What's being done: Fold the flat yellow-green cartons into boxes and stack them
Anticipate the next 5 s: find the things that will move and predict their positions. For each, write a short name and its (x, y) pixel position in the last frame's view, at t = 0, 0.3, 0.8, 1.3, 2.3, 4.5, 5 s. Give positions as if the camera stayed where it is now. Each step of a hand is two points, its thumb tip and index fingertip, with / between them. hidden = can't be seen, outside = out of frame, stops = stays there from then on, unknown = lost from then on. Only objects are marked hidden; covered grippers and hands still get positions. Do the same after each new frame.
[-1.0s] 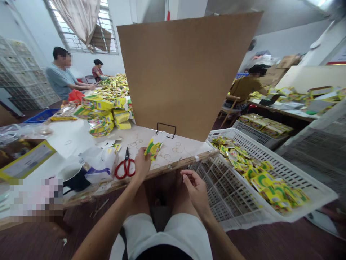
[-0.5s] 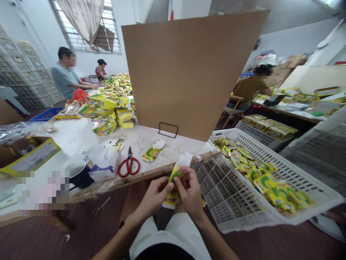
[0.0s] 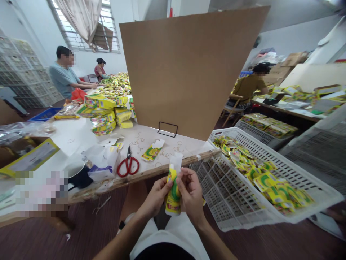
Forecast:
yellow-green carton: (174, 188) (171, 188) (175, 192) (176, 194) (172, 183) (181, 190) hidden
left hand: (175, 181)/(180, 180) (171, 179)/(174, 175) (173, 182)/(179, 176) (169, 182)/(178, 175) (175, 186)/(176, 175) (178, 183)/(176, 167) (150, 151)/(147, 149)
right hand: (179, 179)/(182, 170) (177, 180)/(174, 175) (174, 178)/(170, 182) (179, 174)/(172, 172) (174, 177)/(171, 180) (188, 175)/(187, 169) (208, 168)/(207, 167)

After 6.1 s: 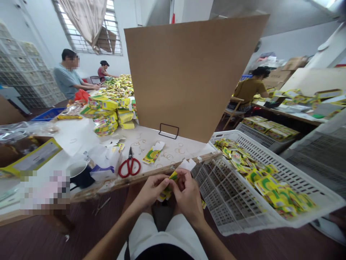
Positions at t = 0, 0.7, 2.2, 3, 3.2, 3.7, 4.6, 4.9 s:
yellow-green carton: (174, 181) (171, 184) (175, 193) (182, 188) (268, 136) hidden hidden hidden
yellow-green carton: (154, 153) (154, 153) (154, 153) (154, 153) (156, 151) (166, 160) (176, 186) (175, 180)
left hand: (171, 182)/(173, 183) (169, 177)/(171, 174) (173, 190)/(170, 175) (179, 179)/(176, 167) (161, 157)/(155, 150) (161, 159)/(161, 154) (176, 178)/(181, 179) (173, 177)/(173, 172)
right hand: (172, 180)/(175, 173) (175, 180)/(173, 187) (186, 179)/(177, 176) (191, 171)/(188, 167) (222, 163)/(230, 163) unknown

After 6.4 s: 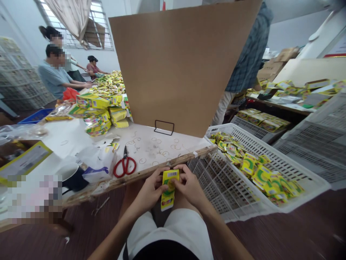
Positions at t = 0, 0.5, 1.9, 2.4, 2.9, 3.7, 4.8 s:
yellow-green carton: (169, 189) (213, 146) hidden hidden hidden hidden hidden
bundle of flat yellow-green cartons: (93, 103) (93, 103) (85, 97) (80, 97) (111, 117) (157, 148) (157, 142)
red-handled scissors: (125, 163) (125, 163) (125, 163) (125, 163) (125, 163) (125, 163) (164, 159)
left hand: (170, 187)/(169, 171) (161, 167)/(158, 156) (97, 106)/(87, 99) (88, 97)/(88, 105) unknown
right hand: (173, 180)/(173, 171) (211, 160)/(213, 159) unknown

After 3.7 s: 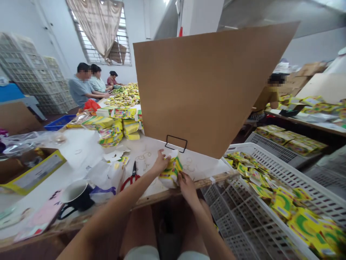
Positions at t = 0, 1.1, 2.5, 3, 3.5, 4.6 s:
bundle of flat yellow-green cartons: (171, 169) (174, 168) (178, 166) (180, 167) (179, 168) (175, 161)
red-handled scissors: (132, 178) (179, 185) (199, 186) (183, 198) (183, 190) (181, 170)
left hand: (170, 154)/(167, 151) (176, 189)/(175, 192) (172, 162)/(174, 165) (174, 159)/(174, 161) (174, 159)/(173, 162) unknown
right hand: (178, 172)/(176, 172) (174, 181)/(171, 186) (197, 181)/(191, 187) (193, 187)/(175, 198) (192, 177)/(174, 190) (179, 168)/(180, 173)

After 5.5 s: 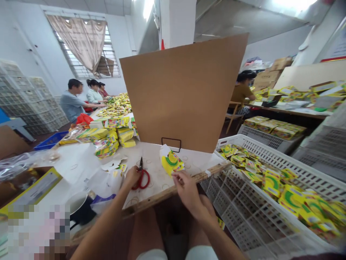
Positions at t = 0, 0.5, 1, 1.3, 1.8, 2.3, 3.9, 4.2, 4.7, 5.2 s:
bundle of flat yellow-green cartons: (171, 162) (172, 162) (173, 163) (174, 163) (175, 165) (176, 165) (182, 170) stops
yellow-green carton: hidden hidden hidden hidden (171, 160) (172, 160) (184, 183) (178, 204) (183, 208) (191, 237)
left hand: (143, 167)/(141, 165) (181, 174)/(177, 160) (177, 173)/(175, 162) (174, 171)/(174, 169) (171, 175)/(173, 173) (173, 175)/(176, 173) (176, 172)/(178, 172) (177, 200)/(183, 192) (182, 211)/(173, 195) (191, 242)/(182, 220)
right hand: (174, 178)/(170, 177) (183, 164)/(180, 165) (202, 185)/(199, 190) (191, 176)/(189, 178) (184, 180)/(181, 185) (187, 178)/(184, 181) (194, 197)/(190, 197) (186, 211)/(181, 207) (186, 218)/(186, 214) (195, 216)/(192, 215)

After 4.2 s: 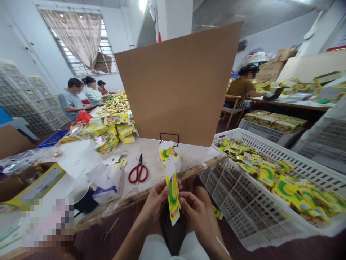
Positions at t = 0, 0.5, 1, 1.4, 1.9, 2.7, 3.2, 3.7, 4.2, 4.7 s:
yellow-green carton: (172, 192) (178, 196) (183, 220) (183, 216) (182, 219) (183, 215) (186, 205) (261, 167) hidden hidden
yellow-green carton: hidden hidden hidden hidden hidden hidden hidden hidden (168, 153) (177, 184)
left hand: (171, 188)/(177, 182) (176, 199)/(169, 185) (182, 224)/(176, 206) (182, 215)/(174, 200) (180, 216)/(179, 192) (179, 208)/(179, 192) (182, 205)/(184, 194) (175, 174)/(170, 160) (173, 171)/(178, 168) (172, 180)/(177, 178)
right hand: (180, 199)/(176, 196) (180, 205)/(181, 202) (188, 203)/(186, 202) (187, 200)/(184, 202) unknown

